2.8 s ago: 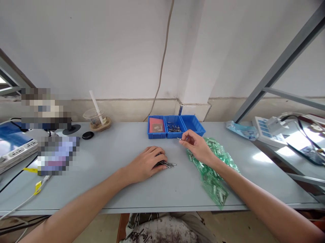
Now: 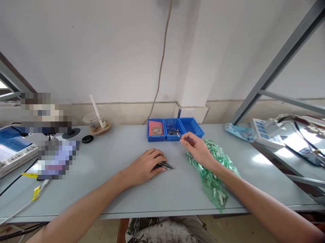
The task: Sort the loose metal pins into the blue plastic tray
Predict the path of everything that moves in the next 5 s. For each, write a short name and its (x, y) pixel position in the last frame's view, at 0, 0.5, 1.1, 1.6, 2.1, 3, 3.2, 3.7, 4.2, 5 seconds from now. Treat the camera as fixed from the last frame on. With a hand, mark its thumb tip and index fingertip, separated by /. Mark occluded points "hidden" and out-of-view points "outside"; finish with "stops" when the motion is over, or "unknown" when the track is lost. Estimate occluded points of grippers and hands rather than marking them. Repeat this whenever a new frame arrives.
silver metal pin: hidden hidden hidden (169, 162) (169, 157) (176, 143) (178, 142) (178, 141) (181, 137) (181, 141)
left hand: (165, 169)/(168, 164) (165, 169)/(168, 163) (165, 168)/(168, 163) (163, 165)/(164, 159) (163, 163)/(164, 158) (165, 167)/(171, 159) (165, 166)/(168, 160) (165, 167)/(166, 162) (164, 165)/(164, 162) (163, 164)/(164, 161)
right hand: (181, 140)/(182, 142) (181, 140)/(183, 144) (183, 132)/(180, 135) (171, 164)/(173, 161) (173, 155)/(174, 158) (179, 142)/(183, 146) (181, 141)/(187, 145) (181, 142)/(186, 145) (182, 138)/(180, 142) (180, 142)/(184, 143)

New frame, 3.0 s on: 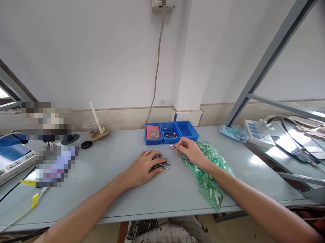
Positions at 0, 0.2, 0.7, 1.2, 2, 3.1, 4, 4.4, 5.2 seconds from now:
silver metal pin: (172, 146) (174, 144) (174, 144) (177, 139) (176, 143) (170, 150) (174, 145) (174, 145) (175, 141)
left hand: (162, 169)/(168, 161) (162, 168)/(165, 162) (162, 169)/(163, 164) (161, 167)/(162, 164) (160, 166)/(161, 163) stops
right hand: (175, 145)/(179, 148) (177, 143)/(182, 147) (176, 144)/(182, 147) (178, 141)/(176, 144) (175, 144)/(180, 146) (173, 151)/(174, 151) (174, 147)/(179, 148) (174, 148)/(176, 150) (175, 145)/(177, 146)

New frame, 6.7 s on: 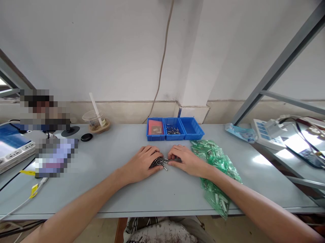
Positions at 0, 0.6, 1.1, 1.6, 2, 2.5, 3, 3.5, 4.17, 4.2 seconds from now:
silver metal pin: (167, 161) (173, 148) (177, 153) (173, 139) (176, 139) (177, 140) (173, 141) (179, 133) hidden hidden
right hand: (168, 162)/(171, 161) (177, 146)/(178, 150) (180, 156)/(180, 159) (176, 140)/(176, 142) (178, 138)/(177, 145) (178, 143)/(181, 145) (176, 141)/(175, 148) (180, 134)/(183, 143) (167, 160)/(169, 159) (167, 159)/(169, 160)

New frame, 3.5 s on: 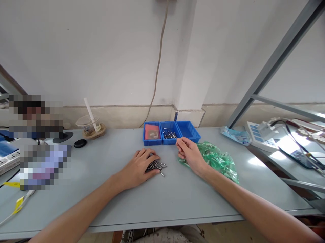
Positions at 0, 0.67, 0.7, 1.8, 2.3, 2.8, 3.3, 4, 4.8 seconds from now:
silver metal pin: hidden (162, 164) (162, 163) (172, 149) (173, 147) (173, 146) (176, 142) (176, 142) (173, 142)
right hand: (177, 138)/(179, 147) (164, 166)/(166, 164) (164, 164)/(166, 165) (174, 148)/(170, 149) (174, 146)/(171, 145) (174, 145)/(171, 146) (176, 143)/(174, 149) (176, 143)/(176, 147) (174, 145)/(173, 147)

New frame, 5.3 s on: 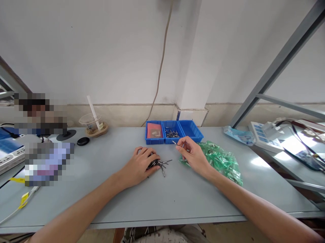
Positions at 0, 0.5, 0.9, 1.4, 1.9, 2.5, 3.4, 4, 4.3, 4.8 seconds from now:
silver metal pin: (175, 143) (179, 138) (180, 139) (179, 139) (179, 139) (176, 140) (179, 139) (178, 140) stops
left hand: (158, 166)/(160, 161) (159, 164)/(161, 162) (159, 163)/(159, 162) (158, 160)/(158, 161) (154, 152)/(156, 153) (159, 156)/(159, 160) (152, 161)/(154, 162) (152, 163)/(155, 164) (158, 158)/(159, 160) (158, 158)/(160, 160)

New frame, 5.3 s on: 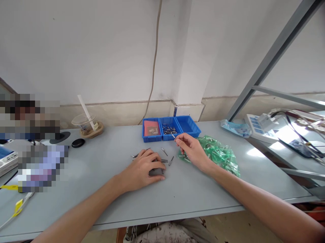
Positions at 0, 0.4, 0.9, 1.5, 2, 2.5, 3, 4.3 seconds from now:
pile of loose metal pins: (152, 163) (152, 162) (154, 158) (150, 157) (150, 157) (154, 157) (156, 157) (157, 156)
left hand: (164, 179)/(165, 172) (162, 170)/(163, 173) (158, 161)/(162, 159) (167, 177)/(173, 168) (169, 177)/(173, 167) (165, 175)/(165, 173) (161, 164)/(162, 161) (160, 163)/(163, 157)

